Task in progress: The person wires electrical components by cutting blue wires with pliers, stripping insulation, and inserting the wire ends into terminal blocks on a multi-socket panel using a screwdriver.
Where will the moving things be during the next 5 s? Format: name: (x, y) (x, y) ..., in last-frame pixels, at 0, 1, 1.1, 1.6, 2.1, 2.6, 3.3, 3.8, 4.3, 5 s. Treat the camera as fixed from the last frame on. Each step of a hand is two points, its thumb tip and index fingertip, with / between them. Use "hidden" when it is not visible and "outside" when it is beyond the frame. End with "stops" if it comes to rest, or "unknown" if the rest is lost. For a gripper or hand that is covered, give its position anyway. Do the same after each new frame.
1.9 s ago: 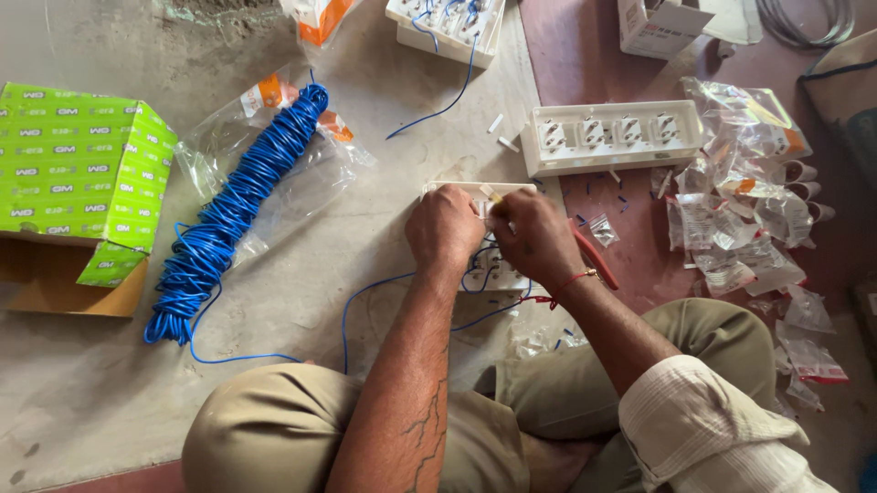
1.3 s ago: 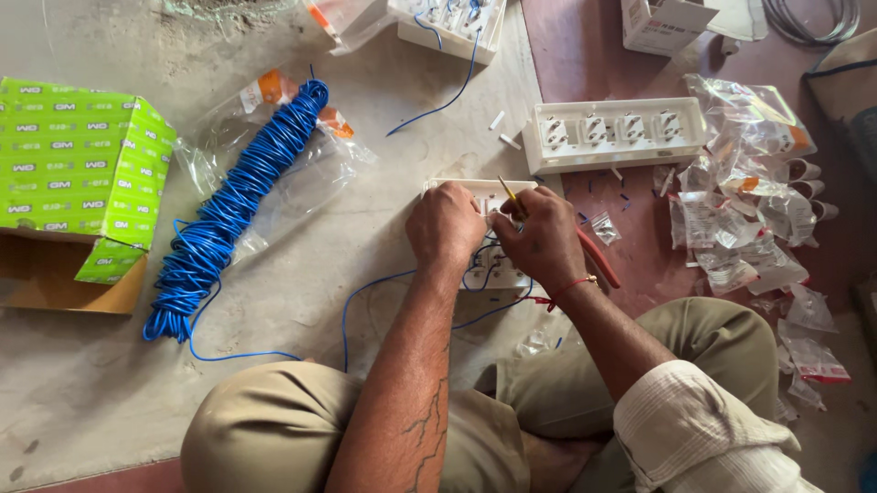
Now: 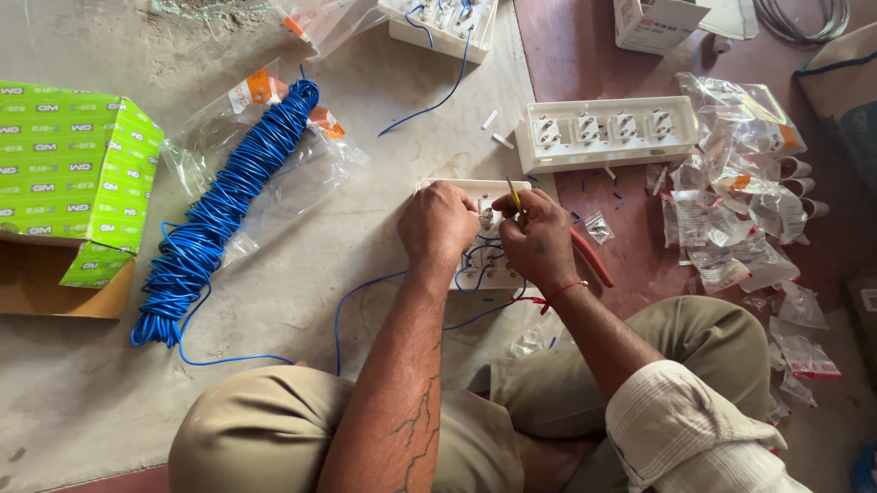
yellow screwdriver: (518, 204) (517, 206) (514, 207) (509, 204) (536, 210) (524, 216) (516, 220) (512, 209) stops
left hand: (467, 215)/(473, 210) (465, 208)/(473, 214) (465, 207)/(473, 212) (469, 210)/(476, 209) (477, 216)/(488, 210) (477, 212)/(491, 209) (480, 207)/(501, 210) stops
right hand: (509, 219)/(501, 206) (497, 222)/(497, 213) (495, 222)/(495, 211) (488, 216)/(500, 216) (532, 228)/(531, 203) (522, 230)/(514, 213) (520, 230)/(505, 218) (516, 216)/(546, 201) (516, 214)/(516, 197) (524, 214)/(530, 198)

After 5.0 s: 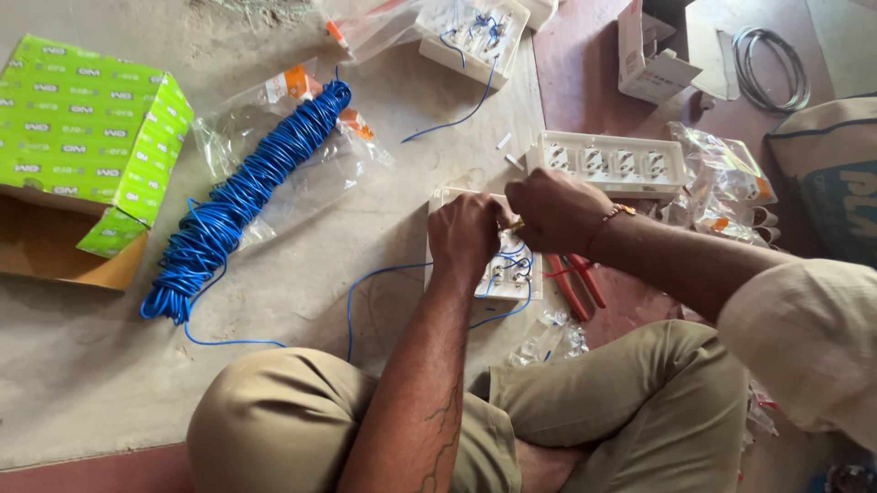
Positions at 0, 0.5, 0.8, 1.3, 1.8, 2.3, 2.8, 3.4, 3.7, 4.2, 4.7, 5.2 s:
yellow screwdriver: (518, 225) (518, 225) hidden hidden hidden (516, 228) (520, 227) (509, 229) (511, 227) (509, 228) (507, 229) (559, 228)
left hand: (487, 217)/(506, 219) (489, 223)/(508, 222) (493, 220)/(510, 221) (496, 217)/(508, 221) (485, 215)/(489, 229) (481, 218)/(486, 230) (480, 216)/(485, 227) (474, 207)/(482, 226) (475, 220)/(486, 227) (471, 211)/(475, 220) (475, 211)/(481, 223) (475, 226)/(482, 223)
right hand: (525, 227)/(531, 212) (529, 219)/(527, 213) (516, 223)/(543, 217) (515, 229)/(549, 230) (533, 240)/(550, 235) (538, 235)/(548, 228) (520, 237)/(534, 218) (528, 235)/(534, 229) (523, 241)/(534, 231) (521, 230)/(531, 220) (533, 235)/(546, 237) (556, 231)/(563, 232)

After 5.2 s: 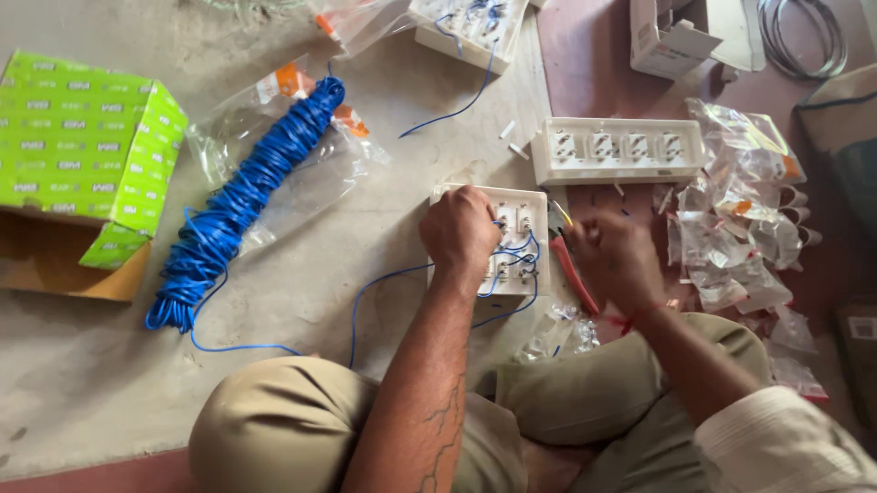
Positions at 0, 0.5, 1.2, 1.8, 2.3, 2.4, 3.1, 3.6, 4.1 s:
yellow screwdriver: (570, 222) (532, 296) stops
red-handled pliers: (569, 267) (569, 267) (569, 267) (569, 267) (569, 267) (569, 267) (567, 229) (560, 267) (563, 264)
long blue wire strand: (358, 296) (359, 296) (361, 299) (358, 310) (289, 292) (292, 293) (294, 329) (330, 324) (335, 327)
left hand: (483, 221)/(490, 217) (488, 237)/(480, 223) (488, 238)/(482, 224) (476, 231)/(465, 220) (452, 238)/(438, 242) (450, 236)/(438, 238) (465, 214)/(456, 214) (495, 222)/(486, 223) (487, 226)/(484, 221)
right hand: (568, 225)/(578, 225) (519, 239)/(524, 213) (511, 225)/(495, 221) (499, 232)/(499, 214) (506, 222)/(505, 202) (540, 197)/(540, 179) (559, 239)/(559, 265) (555, 298)/(546, 291) (558, 299)/(559, 287)

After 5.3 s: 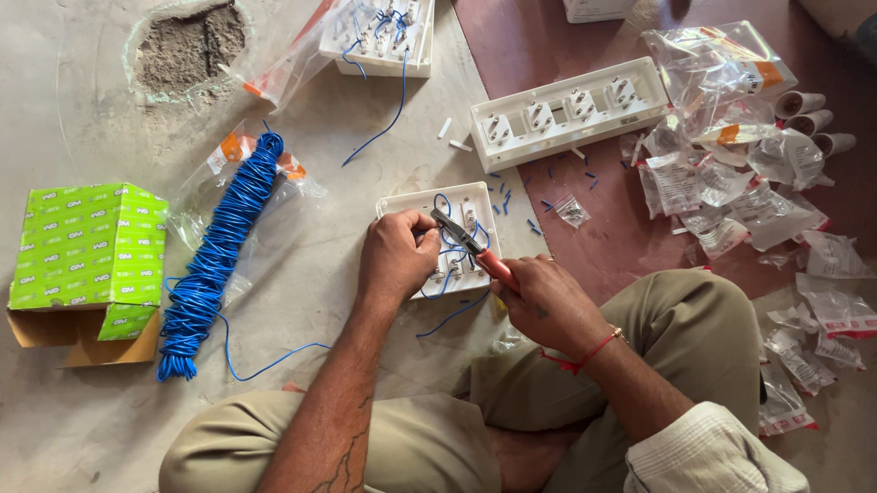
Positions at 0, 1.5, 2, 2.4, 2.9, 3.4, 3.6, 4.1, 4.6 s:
red-handled pliers: (484, 256) (536, 220) (521, 223) (534, 229) stops
square white switch panel: (440, 240) (440, 240) (440, 240) (440, 240) (436, 235) (429, 214) (428, 211) (418, 78) outside
short blue wire piece: hidden (381, 222) (374, 227) (376, 229) (380, 229) (369, 227) (368, 225) (364, 221) (359, 217)
left hand: (434, 230)/(432, 227) (399, 230)/(377, 227) (399, 232)/(374, 240) (398, 235)/(376, 243) (404, 228)/(378, 239) (395, 210)/(384, 229) (393, 209)/(383, 228) (372, 197)/(374, 212) (378, 200)/(373, 213)
right hand: (492, 283)/(500, 286) (540, 246)/(542, 224) (522, 249)/(535, 218) (485, 251)/(494, 230) (491, 238)/(496, 244) (496, 225)/(489, 216) (490, 229)/(481, 213) (476, 109)/(469, 105) (438, 86)/(444, 60)

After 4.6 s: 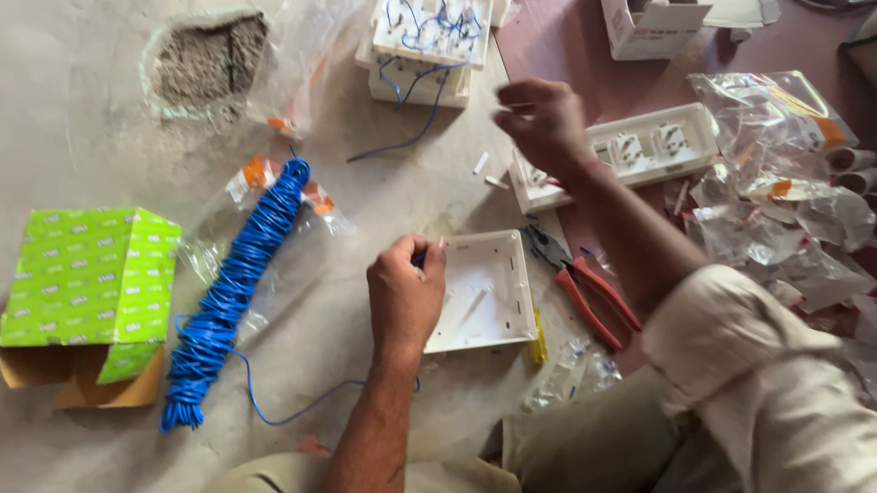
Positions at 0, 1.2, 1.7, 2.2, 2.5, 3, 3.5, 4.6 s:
red-handled pliers: (575, 279) (575, 279) (575, 279) (575, 279) (575, 279) (589, 256) (599, 297) (544, 318)
long white four-socket panel: (614, 153) (490, 272) (481, 261) (479, 258) (467, 270) (474, 268) stops
short blue wire piece: (418, 256) (337, 252) (407, 248) (414, 245) (419, 243) (427, 239) (464, 286) (492, 285)
left hand: (442, 239)/(432, 252) (356, 269)/(336, 259) (427, 266)/(394, 252) (483, 326)/(463, 237) (461, 325)/(458, 239) (422, 245)/(408, 225) (458, 282)/(459, 280) (491, 273)/(493, 277)
right hand: (500, 112)/(507, 83) (498, 324)/(481, 319) (542, 292)/(563, 286) (522, 304)/(529, 294) (534, 327)/(525, 303) (575, 269)/(611, 256) (588, 329)/(576, 312) (552, 357)/(566, 344)

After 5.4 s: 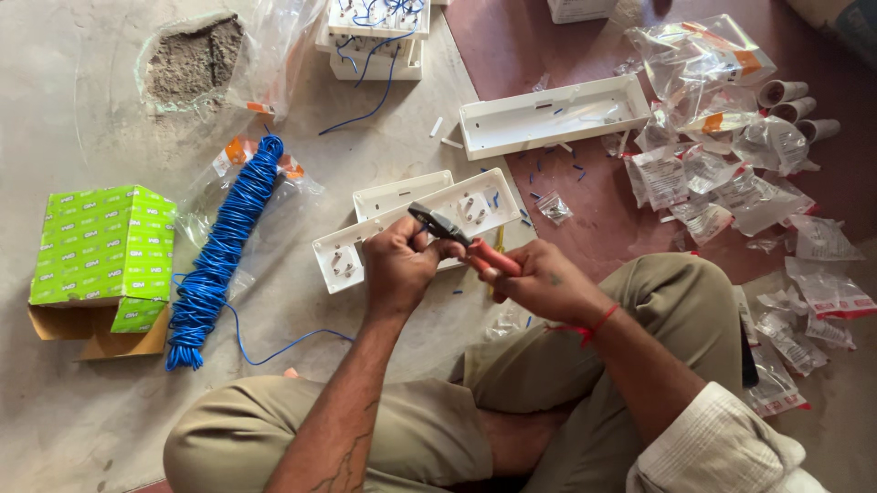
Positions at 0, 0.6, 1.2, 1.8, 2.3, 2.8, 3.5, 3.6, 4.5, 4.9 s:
red-handled pliers: (476, 249) (551, 205) (466, 194) (466, 194) (466, 194) (466, 194) (466, 194) (466, 194) (501, 203) (507, 195)
square white back box: (404, 196) (404, 196) (408, 238) (328, 122) stops
long white four-socket panel: (415, 230) (419, 239) (398, 193) (351, 164) (259, 114) (375, 227) (400, 226) stops
long white back box: (554, 116) (554, 116) (554, 116) (531, 123) (403, 245) (391, 253) (410, 248) stops
short blue wire piece: hidden hidden hidden (324, 192) (237, 159) hidden hidden hidden (306, 205) hidden
left hand: (460, 242)/(418, 255) (429, 257)/(400, 216) (414, 243)/(367, 183) (387, 214)/(318, 175) (320, 183)/(207, 133) (388, 264)/(365, 204) (412, 265)/(392, 188) (402, 253)/(357, 181) (311, 201)/(294, 187) (360, 229)/(368, 242)
right hand: (485, 277)/(488, 288) (546, 221)/(560, 222) (444, 271)/(456, 229) (476, 167)/(468, 142) (367, 312)/(348, 302) (465, 277)/(482, 268) (491, 235)/(499, 189) (498, 230)/(502, 191) (545, 236)/(560, 205) (529, 218)/(556, 207)

